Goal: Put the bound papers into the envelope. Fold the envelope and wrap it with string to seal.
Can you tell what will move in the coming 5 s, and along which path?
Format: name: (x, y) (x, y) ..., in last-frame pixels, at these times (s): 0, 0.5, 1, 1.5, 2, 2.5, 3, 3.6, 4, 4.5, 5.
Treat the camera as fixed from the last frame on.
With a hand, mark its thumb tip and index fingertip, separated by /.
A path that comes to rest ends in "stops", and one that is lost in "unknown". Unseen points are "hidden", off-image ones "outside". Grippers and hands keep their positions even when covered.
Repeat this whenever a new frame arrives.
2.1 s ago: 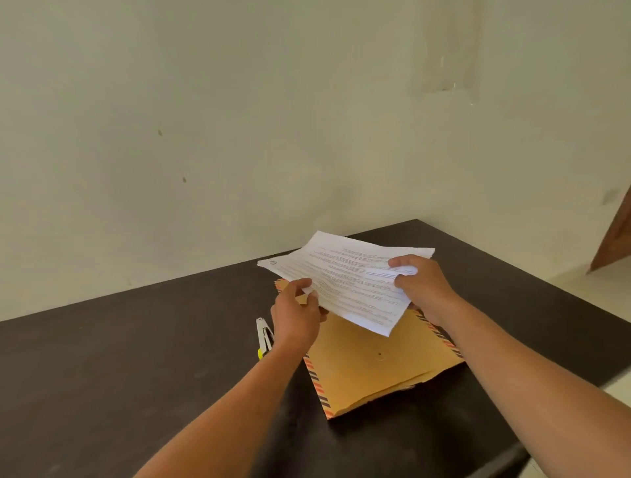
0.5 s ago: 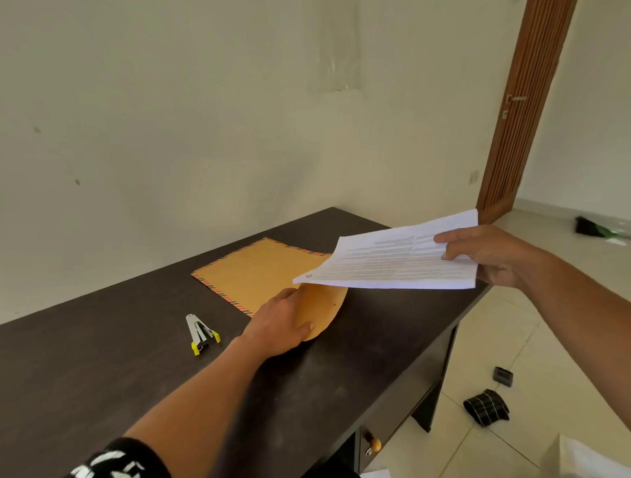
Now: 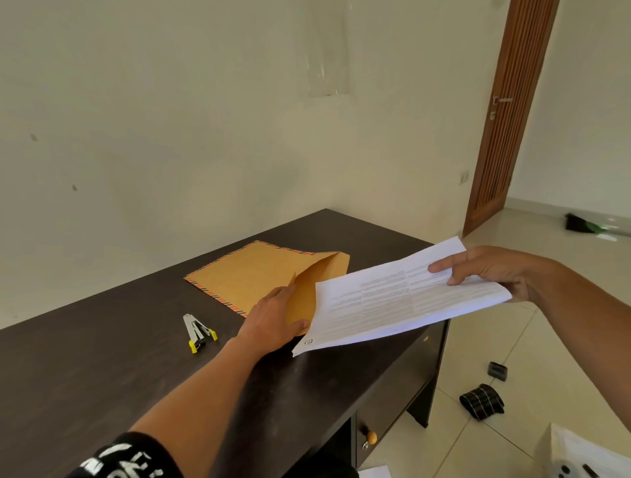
stapled white printed papers: (394, 299) (373, 290) (338, 300) (317, 305) hidden hidden hidden hidden hidden hidden hidden
brown envelope with striped edges: (268, 279) (263, 281) (280, 281) (278, 282) (280, 282) (277, 283) (272, 281) (324, 289) (369, 303) (370, 355) (331, 371)
left hand: (310, 319)/(294, 280) (313, 324)/(301, 284) (329, 335)/(323, 288) (321, 333)/(318, 286) (316, 333)/(310, 285) (292, 319)/(301, 291) (294, 315)/(288, 299) (274, 329)/(275, 321) (293, 336)/(283, 319) (266, 316)/(271, 313) (258, 316)/(259, 308)
right hand: (446, 285)/(432, 274) (413, 285)/(403, 268) (358, 290)/(356, 277) (340, 297)/(334, 294) (323, 302)/(312, 287) (342, 297)/(332, 292) (329, 292)/(325, 298) (308, 318)/(325, 324) (302, 310)/(307, 300) (301, 318)/(316, 304) (272, 295)/(279, 290)

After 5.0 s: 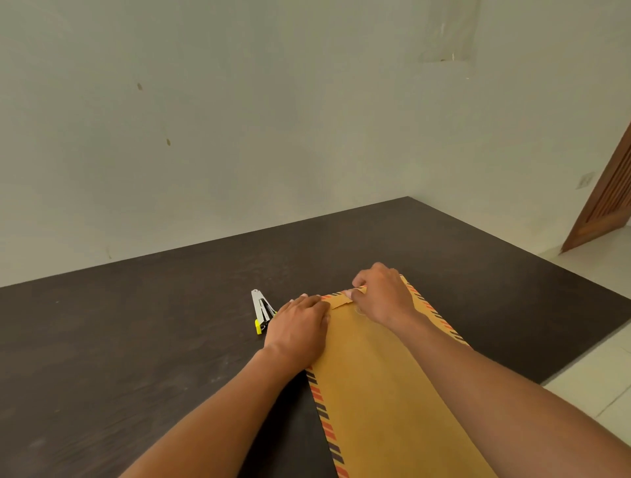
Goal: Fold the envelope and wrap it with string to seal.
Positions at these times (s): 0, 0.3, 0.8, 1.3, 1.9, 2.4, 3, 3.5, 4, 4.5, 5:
brown envelope with striped edges: (399, 389) (395, 384) (395, 381) (393, 378) (392, 375) (388, 372) (388, 372) (391, 374) (396, 378) stops
right hand: (346, 289)/(353, 284) (339, 290)/(338, 292) (341, 289)/(340, 292) (343, 288)/(342, 295) (337, 296)/(340, 291) (338, 283)/(339, 291) (339, 281)/(334, 269) (334, 267)/(322, 259) (356, 259)/(344, 250) (383, 289)/(387, 291) (373, 300)/(379, 303)

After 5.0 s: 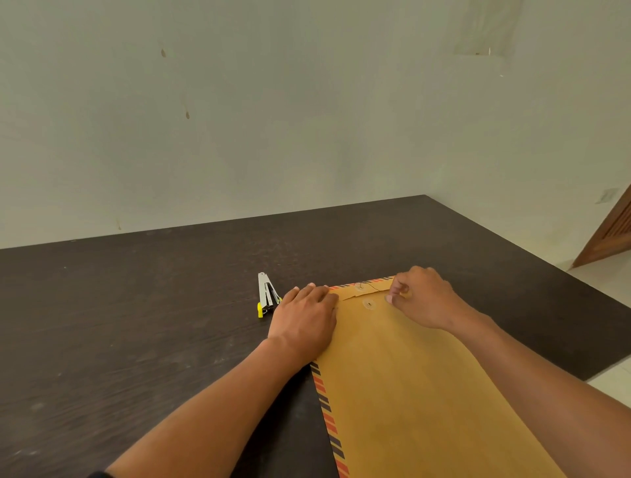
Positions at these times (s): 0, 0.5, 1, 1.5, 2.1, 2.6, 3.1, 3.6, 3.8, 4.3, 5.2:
left hand: (337, 305)/(337, 290) (336, 305)/(337, 290) (343, 309)/(350, 291) (340, 311)/(352, 290) stops
right hand: (386, 295)/(391, 299) (390, 268)/(396, 279) (390, 282)/(383, 286) (375, 285)/(374, 290) (383, 283)/(381, 291) (384, 284)/(383, 288) (385, 279)/(383, 286) (377, 280)/(378, 289) (376, 279)/(377, 285) (383, 269)/(378, 276) (387, 300)/(380, 306)

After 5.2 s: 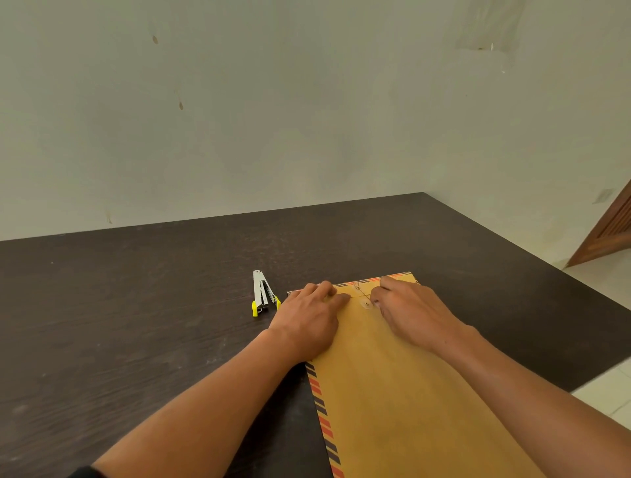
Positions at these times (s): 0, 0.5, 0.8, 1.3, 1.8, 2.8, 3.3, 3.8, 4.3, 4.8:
left hand: (338, 307)/(349, 286) (338, 306)/(345, 285) (337, 304)/(341, 285) (337, 305)/(341, 283) (340, 311)/(357, 289) (342, 313)/(362, 288) (340, 306)/(348, 283) stops
right hand: (384, 299)/(377, 305) (372, 309)/(365, 319) (366, 296)/(362, 306) (363, 314)/(359, 323) (379, 312)/(377, 318) (386, 293)/(386, 301) (367, 284)/(381, 288) (348, 277)/(364, 283) (353, 278)/(366, 283) (340, 277)/(353, 281)

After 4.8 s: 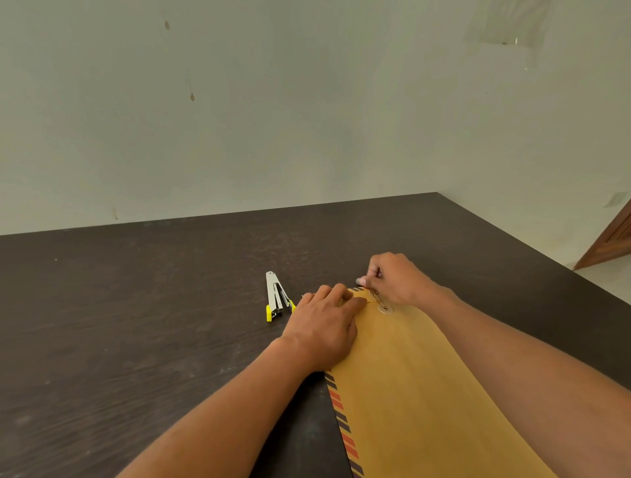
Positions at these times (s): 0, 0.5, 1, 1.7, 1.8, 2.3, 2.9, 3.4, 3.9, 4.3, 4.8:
left hand: (358, 313)/(366, 291) (350, 310)/(340, 297) (357, 310)/(360, 288) (364, 312)/(369, 285) (365, 313)/(369, 283) (363, 312)/(371, 283) (359, 312)/(362, 290) (359, 313)/(357, 301) (359, 313)/(357, 296) (355, 311)/(349, 296) (357, 313)/(363, 293)
right hand: (356, 281)/(370, 285) (349, 298)/(354, 303) (372, 270)/(377, 274) (400, 307)/(400, 305) (397, 306)/(398, 305) (407, 304)/(409, 308) (395, 288)/(411, 299) (369, 274)/(388, 284) (356, 275)/(368, 280) (348, 279)/(354, 287) (376, 273)/(387, 280)

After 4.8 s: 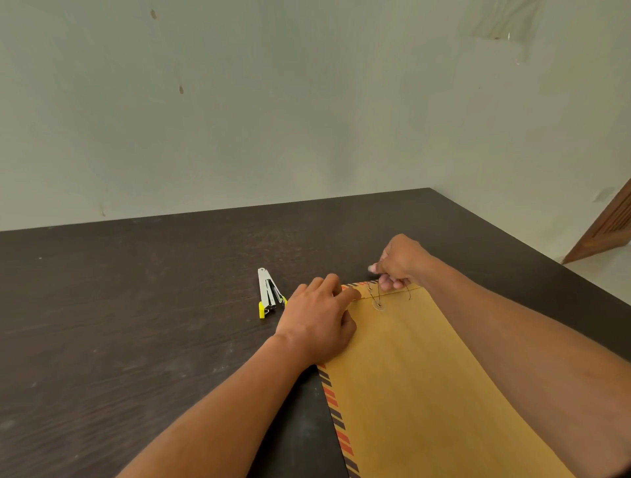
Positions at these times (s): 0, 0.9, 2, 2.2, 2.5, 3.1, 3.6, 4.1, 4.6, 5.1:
left hand: (351, 309)/(357, 289) (352, 309)/(358, 289) (353, 310)/(358, 290) (353, 310)/(358, 289) (350, 308)/(350, 284) (336, 309)/(334, 290) (336, 307)/(336, 287) (338, 308)/(338, 288) stops
right hand: (370, 269)/(381, 276) (389, 289)/(380, 283) (374, 277)/(376, 279) (367, 277)/(372, 281) (354, 277)/(357, 283) (349, 288)/(348, 292) (366, 312)/(371, 316) (400, 307)/(400, 309) (371, 283)/(373, 286) (364, 279)/(371, 284)

